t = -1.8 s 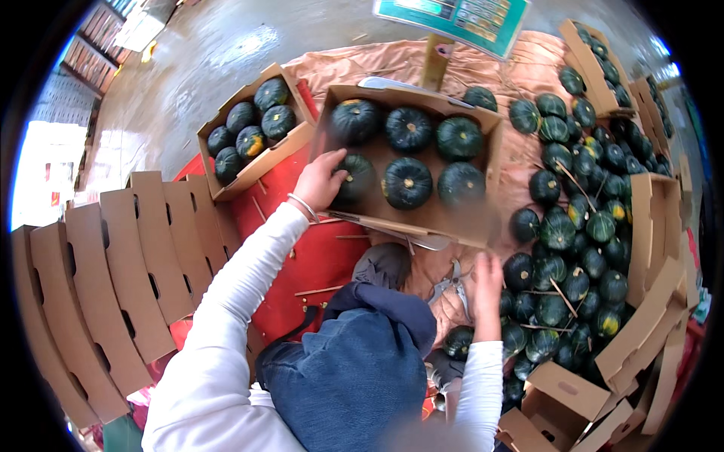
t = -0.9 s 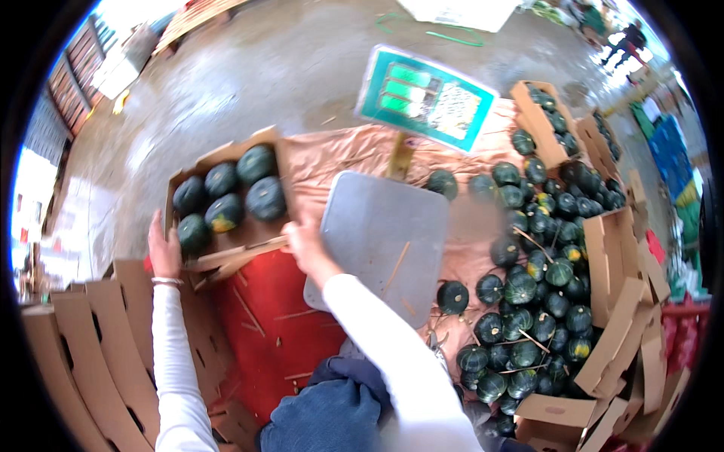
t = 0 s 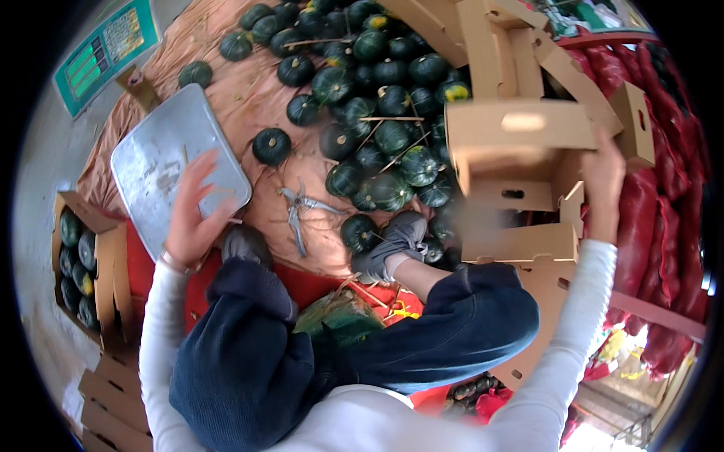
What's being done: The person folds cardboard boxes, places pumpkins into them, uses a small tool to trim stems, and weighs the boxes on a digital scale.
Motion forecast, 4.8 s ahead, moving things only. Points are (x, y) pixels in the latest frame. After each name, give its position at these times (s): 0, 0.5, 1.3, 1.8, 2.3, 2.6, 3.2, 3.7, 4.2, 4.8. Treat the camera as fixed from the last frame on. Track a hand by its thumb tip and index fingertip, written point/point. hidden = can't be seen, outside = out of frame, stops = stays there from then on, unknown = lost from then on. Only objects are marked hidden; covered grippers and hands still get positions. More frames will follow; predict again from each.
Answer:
open cardboard produce box: (520, 153) (204, 146) (199, 161) stops
dark green pumpkin: hidden hidden (196, 211) (156, 178) (145, 170) stops
dark green pumpkin: hidden hidden (373, 174) (192, 148) (183, 142) stops
dark green pumpkin: hidden hidden hidden hidden hidden hidden hidden (281, 197) (180, 229) (167, 205)
small dark green pumpkin: hidden hidden hidden hidden hidden hidden hidden hidden (383, 168) (344, 184)
left hand: (231, 209)/(213, 155) (126, 154)/(122, 137) (156, 201)/(191, 176) (148, 210)/(121, 190) (124, 225)/(106, 209) (144, 210)/(137, 190) (239, 213)/(248, 194) (241, 180)/(278, 148) (159, 226)/(163, 206) (163, 202)/(160, 186)
right hand: (590, 150)/(590, 124) (420, 157)/(444, 139) (390, 169)/(374, 148) (201, 138)/(207, 123) (329, 94)/(337, 68) (333, 150)/(333, 139) (350, 201)/(334, 166) (391, 163)/(399, 158) (394, 157)/(378, 153) (370, 197)/(395, 185)

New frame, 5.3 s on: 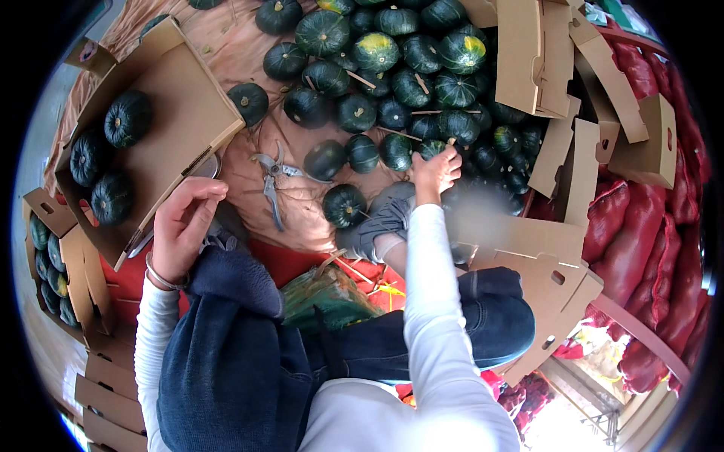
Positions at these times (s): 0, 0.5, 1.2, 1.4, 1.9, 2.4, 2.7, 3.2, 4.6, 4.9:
metal pruning shears: (275, 173) (275, 173) (275, 173) (275, 173) (275, 173) (275, 173) (275, 173) (284, 174) (197, 125) (210, 141)
dark green pumpkin: (433, 156) (258, 202) (200, 213) (137, 195) (139, 175) (134, 163) stops
dark green pumpkin: hidden hidden (380, 130) (274, 131) (151, 81) (167, 66) stops
dark green pumpkin: (278, 15) (278, 15) (278, 15) (278, 15) (278, 15) (281, 7) (161, 124) (169, 130) stops
left hand: (212, 204)/(222, 190) (236, 156)/(277, 162) (171, 210)/(184, 173) (135, 194)/(119, 169) (123, 176)/(114, 170) (129, 151)/(127, 125) (84, 192)/(81, 178) (132, 191)/(125, 176) (159, 100)/(161, 97) (175, 120)/(174, 120)
right hand: (410, 153)/(444, 146) (420, 144)/(436, 139) (425, 118)/(371, 98) (275, 130)/(251, 87) (171, 83)/(164, 62) (260, 17)/outside (185, 143)/(149, 112) (280, 203)/(305, 162) (221, 136)/(214, 111) (233, 165)/(223, 134)

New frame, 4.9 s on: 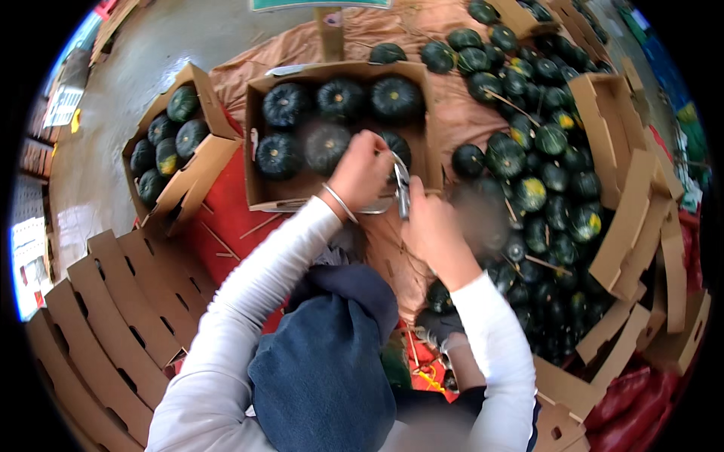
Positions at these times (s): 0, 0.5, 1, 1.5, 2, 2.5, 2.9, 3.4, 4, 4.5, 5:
metal pruning shears: (402, 186) (422, 276) (404, 275) (404, 275) (404, 275) (406, 270) (408, 267) (418, 285) (459, 273) (447, 269) (404, 266)
dark green pumpkin: (395, 99) (395, 99) (397, 100) (392, 234) stops
dark green pumpkin: hidden hidden (585, 213) (513, 230) (430, 229) (406, 234) (323, 242) (360, 225) (439, 236) (417, 267) (418, 149)
left hand: (388, 150)/(383, 148) (413, 181)/(420, 158) (401, 125)/(404, 78) (390, 262)/(411, 232) (432, 250)/(437, 193) (408, 251)/(409, 204) (301, 208)/(336, 214) (356, 243)/(356, 188) (439, 268)/(451, 214) (426, 266)/(421, 246) (427, 155)/(426, 125)
right hand: (408, 216)/(414, 189) (425, 297)/(435, 268) (560, 211)/(589, 212) (515, 239)/(522, 203) (427, 227)/(449, 211) (431, 238)/(430, 232) (399, 276)/(413, 258) (425, 306)/(431, 283) (458, 305)/(473, 257) (426, 285)/(434, 277) (390, 276)/(414, 256)

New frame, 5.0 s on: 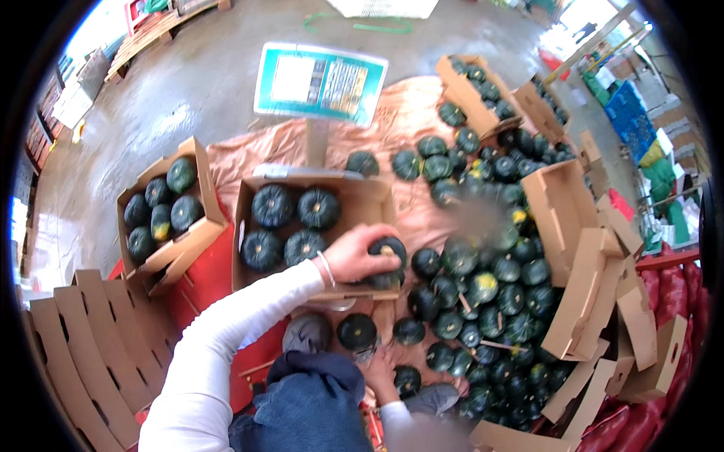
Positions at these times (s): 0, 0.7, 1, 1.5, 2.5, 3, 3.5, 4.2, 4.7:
open cardboard produce box: (317, 235) (317, 235) (317, 235) (314, 241) (309, 248) stops
dark green pumpkin: (273, 206) (273, 206) (273, 206) (273, 206) (273, 206) (264, 201) (396, 369) (393, 360) (391, 355)
dark green pumpkin: (385, 260) (357, 212) (357, 212) (357, 212) (353, 223) (364, 227) stops
dark green pumpkin: hidden hidden hidden hidden hidden hidden (519, 323) (414, 334) (259, 205)
left hand: (392, 263)/(393, 237) (201, 274)/(199, 268) (237, 257)/(232, 250) (246, 251)/(249, 240) (265, 257)/(263, 235) (274, 229)/(280, 189) (377, 388)/(409, 353) (418, 333)/(424, 308) (263, 203)/(251, 185)
right hand: (356, 363)/(378, 346) (422, 324)/(432, 315) (411, 297)/(414, 291) (394, 292)/(398, 265) (348, 216)/(351, 208) (375, 402)/(377, 392) (504, 323)/(530, 318) (468, 333)/(458, 323) (497, 310)/(516, 303)

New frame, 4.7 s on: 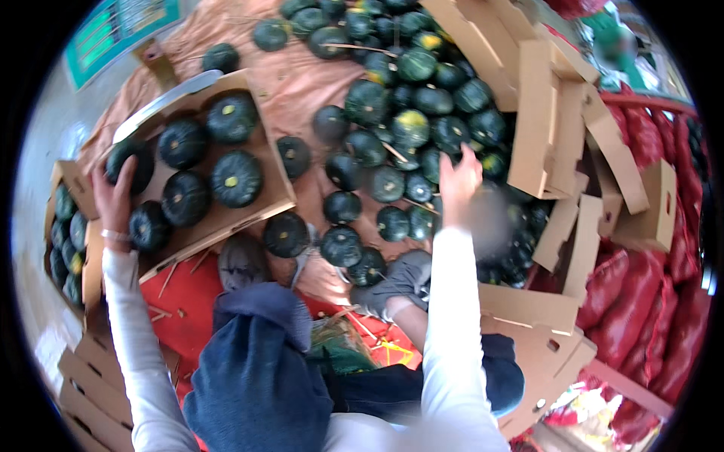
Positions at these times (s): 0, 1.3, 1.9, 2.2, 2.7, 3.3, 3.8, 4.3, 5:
open cardboard produce box: (195, 175) (195, 175) (195, 175) (195, 175) (195, 175) (196, 202) (51, 223) (64, 213) (59, 227)
dark green pumpkin: hidden (453, 146) (138, 173) (134, 182) (134, 182) (134, 182) (134, 182) (134, 182) hidden
left hand: (129, 160)/(115, 152) (349, 206)/(356, 174) (130, 168)/(127, 161) (83, 246)/(82, 235) (143, 246)/(132, 234) (176, 276)/(159, 256) (81, 337)/(79, 315) (66, 293)/(73, 285) (147, 258)/(149, 247)
right hand: (443, 157)/(464, 145) (464, 145)/(475, 128) (312, 232)/(316, 217) (350, 215)/(354, 201) (334, 201)/(341, 187) (318, 240)/(314, 201) (193, 229)/(197, 149) (385, 164)/(385, 152) (511, 149)/(520, 149)

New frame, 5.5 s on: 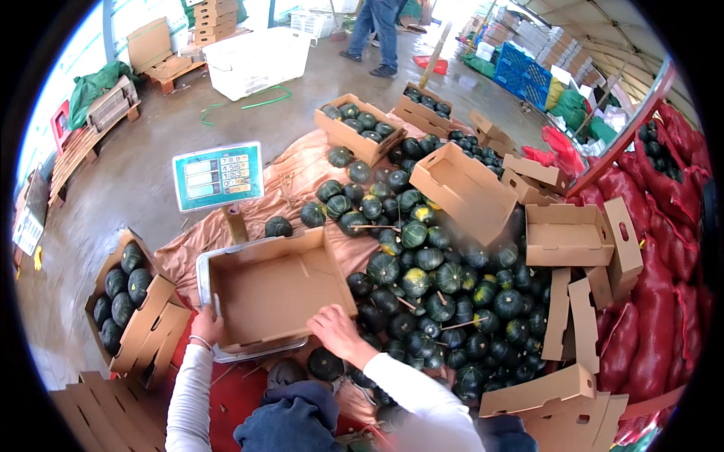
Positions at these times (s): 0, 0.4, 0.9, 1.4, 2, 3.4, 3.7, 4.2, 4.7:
open cardboard produce box: (277, 288) (256, 281) stops
dark green pumpkin: hidden (387, 301) (387, 301) (378, 299) (313, 338) (220, 266) stops
dark green pumpkin: (384, 268) (384, 268) (384, 268) (384, 268) (379, 260) (247, 255) stops
green pumpkin with yellow patch: hidden (404, 320) (358, 314) (361, 312) (361, 312) (365, 336) (399, 322) stops
dark green pumpkin: hidden hidden hidden hidden hidden (316, 362) (304, 357) (336, 342) (346, 337)
dark green pumpkin: hidden hidden hidden hidden hidden hidden (388, 350) (398, 358) (317, 368)
left hand: (216, 319)/(211, 310) (210, 301)/(205, 283) (332, 366)/(335, 347) (340, 323)/(341, 317) (288, 312)/(325, 314) (310, 354)/(323, 346) (291, 336)/(313, 339) (334, 336)/(333, 329) (309, 345)/(329, 356)
right hand: (317, 331)/(312, 325) (408, 335)/(413, 323) (357, 325)/(370, 308) (371, 305)/(388, 290) (380, 252)/(383, 246) (368, 321)/(362, 327) (378, 356)/(386, 342) (400, 350)/(403, 344) (410, 340)/(422, 328)

